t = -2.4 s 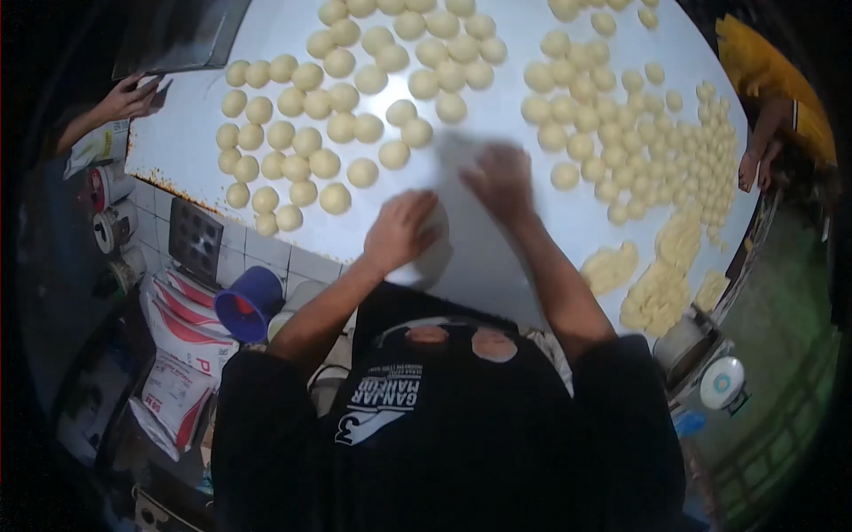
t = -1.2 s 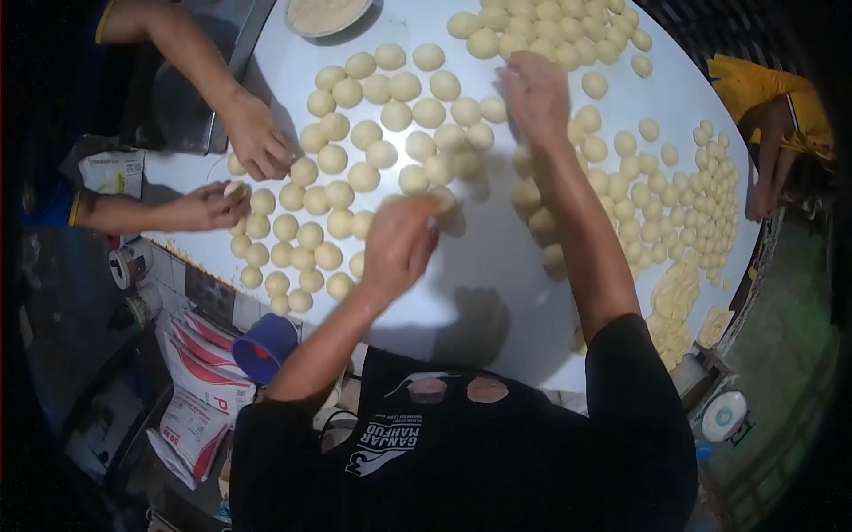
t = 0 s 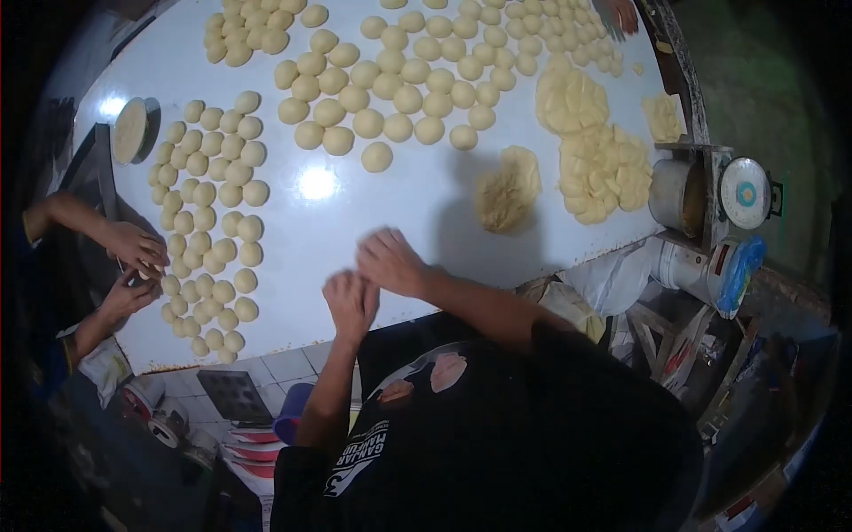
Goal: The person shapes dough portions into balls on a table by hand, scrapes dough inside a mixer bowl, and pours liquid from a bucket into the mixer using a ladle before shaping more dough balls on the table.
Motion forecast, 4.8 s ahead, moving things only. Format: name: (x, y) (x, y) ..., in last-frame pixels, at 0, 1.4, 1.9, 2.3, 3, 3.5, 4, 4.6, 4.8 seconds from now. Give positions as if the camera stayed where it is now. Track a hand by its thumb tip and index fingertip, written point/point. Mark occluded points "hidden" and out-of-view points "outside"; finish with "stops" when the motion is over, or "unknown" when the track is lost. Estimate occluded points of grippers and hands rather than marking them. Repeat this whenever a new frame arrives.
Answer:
pale dough ball: hidden hidden hidden hidden (349, 223) (350, 238) (180, 80) hidden hidden
left hand: (362, 286)/(352, 277) (323, 258)/(316, 260) (332, 272)/(325, 265) (312, 278)/(304, 265) (321, 277)/(291, 257) (321, 276)/(290, 258) (317, 282)/(293, 260) (239, 55)/(232, 51) (239, 126)/(229, 128)
right hand: (369, 272)/(374, 259) (354, 235)/(363, 223) (378, 242)/(374, 226) (206, 103)/(214, 80) (331, 247)/(334, 232) (339, 243)/(337, 237) (173, 99)/(183, 76) (283, 119)/(293, 100) (369, 249)/(372, 231)

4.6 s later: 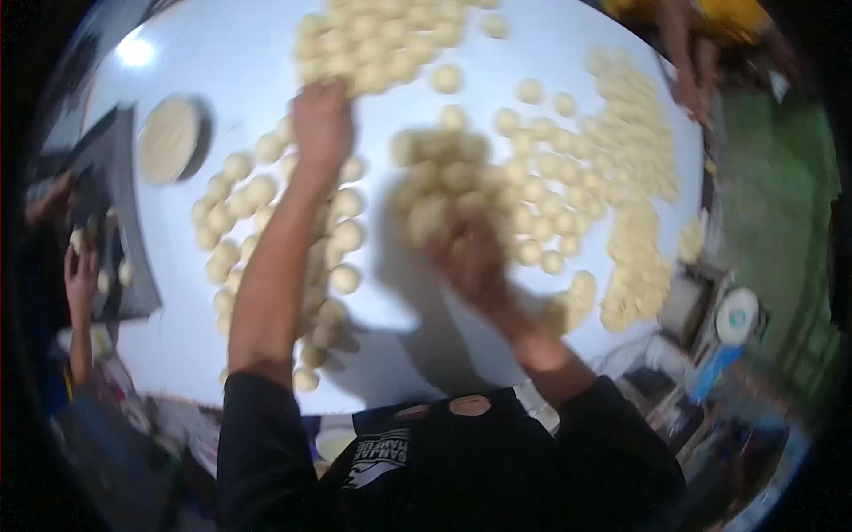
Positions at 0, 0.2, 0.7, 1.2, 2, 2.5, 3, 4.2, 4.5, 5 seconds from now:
pale dough ball: hidden (463, 354) hidden hidden hidden hidden (453, 344) (421, 345) (421, 350) (427, 359)
left hand: (351, 100)/(343, 89) (368, 230)/(351, 226) (434, 368)/(427, 364) (404, 376)/(396, 377) (426, 361)/(417, 361) (407, 353)/(399, 355) (393, 375)/(386, 373) (403, 385)/(383, 371) (376, 417)/(357, 409) (390, 420)/(376, 413)
right hand: (426, 241)/(443, 223) (456, 354)/(464, 340) (432, 354)/(440, 347) (445, 348)/(452, 339) (444, 348)/(455, 343) (444, 328)/(452, 324) (468, 342)/(449, 322) (419, 357)/(423, 345) (407, 370)/(410, 365) (422, 380)/(417, 373)

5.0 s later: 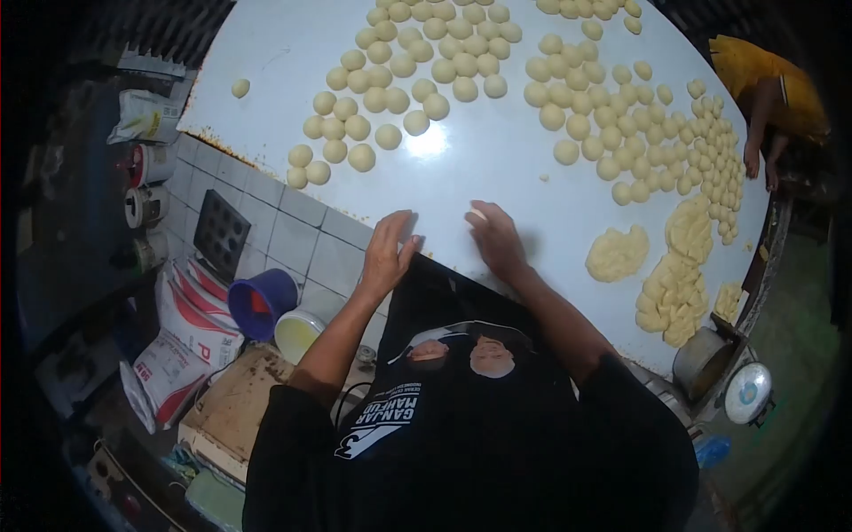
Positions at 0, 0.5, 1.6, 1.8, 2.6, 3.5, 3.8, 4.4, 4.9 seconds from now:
pale dough ball: (477, 218) (541, 176) (461, 111) stops
pale dough ball: (566, 152) (566, 152) (566, 152) (565, 155) (538, 179) (550, 202) (554, 211) (495, 211) (514, 173)
left hand: (413, 235)/(408, 214) (418, 214)/(421, 189) (457, 196)/(462, 173) (538, 130)/(547, 114) (501, 198)/(494, 191) (478, 190)/(472, 184) (463, 205)/(463, 195) (468, 232)/(460, 187) (441, 215)/(427, 184)
right hand: (468, 220)/(471, 204) (534, 180)/(541, 170) (489, 119)/(496, 111) (557, 147)/(562, 144) (521, 190)/(537, 185) (530, 198)/(542, 196) (541, 206)/(552, 191) (489, 205)/(490, 197) (495, 184)/(505, 174)

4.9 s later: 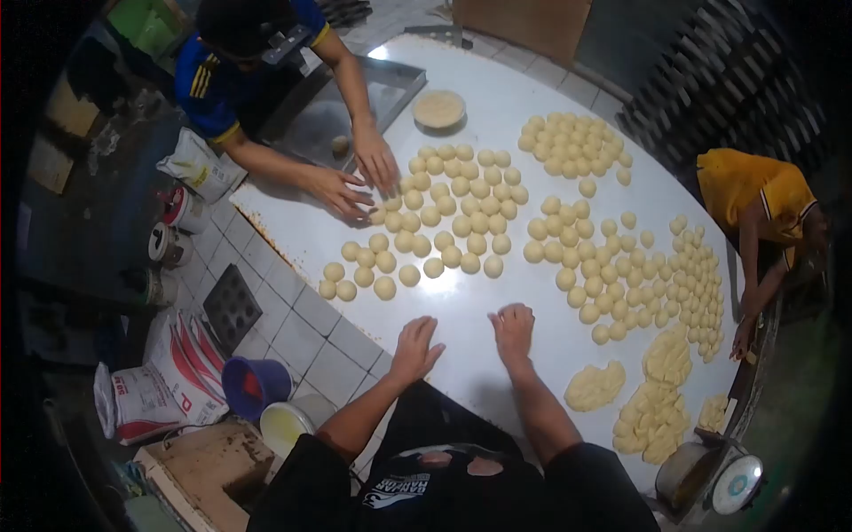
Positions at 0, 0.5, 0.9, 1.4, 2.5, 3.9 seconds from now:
pale dough ball: (509, 318) (446, 290) stops
pale dough ball: hidden (546, 242) (560, 258) (504, 387) (527, 357) hidden
left hand: (442, 347)/(434, 320) (443, 342)/(443, 316) (530, 260)/(541, 243) (470, 376)/(467, 368) (471, 350)/(469, 345) (518, 250)/(518, 213)
right hand: (490, 326)/(499, 318) (469, 287)/(478, 272) (550, 270)/(559, 260) (492, 382)/(504, 374) (505, 348)/(515, 354) (552, 229)/(556, 208)

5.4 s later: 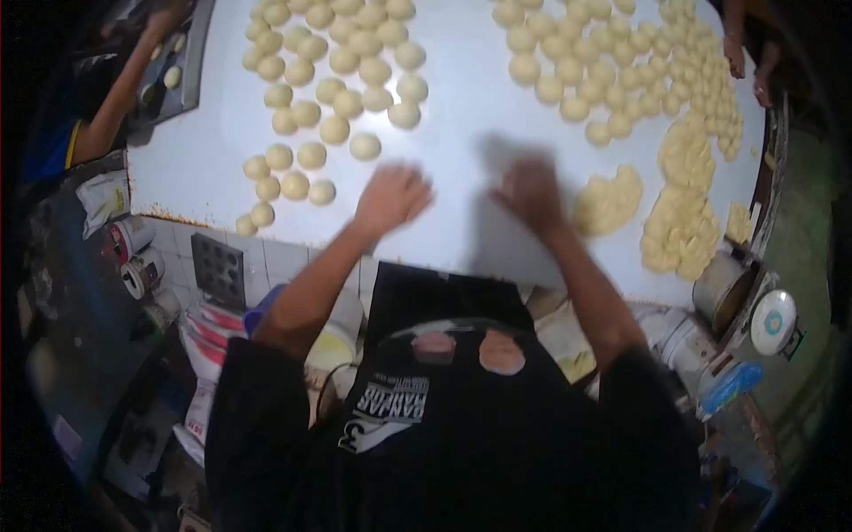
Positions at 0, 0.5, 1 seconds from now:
pale dough ball: (524, 186) (501, 192) (510, 147)
left hand: (443, 198)/(434, 192) (460, 193)/(453, 188) (459, 166)/(449, 160)
right hand: (484, 180)/(501, 171) (485, 173)/(495, 166) (483, 156)/(503, 154)

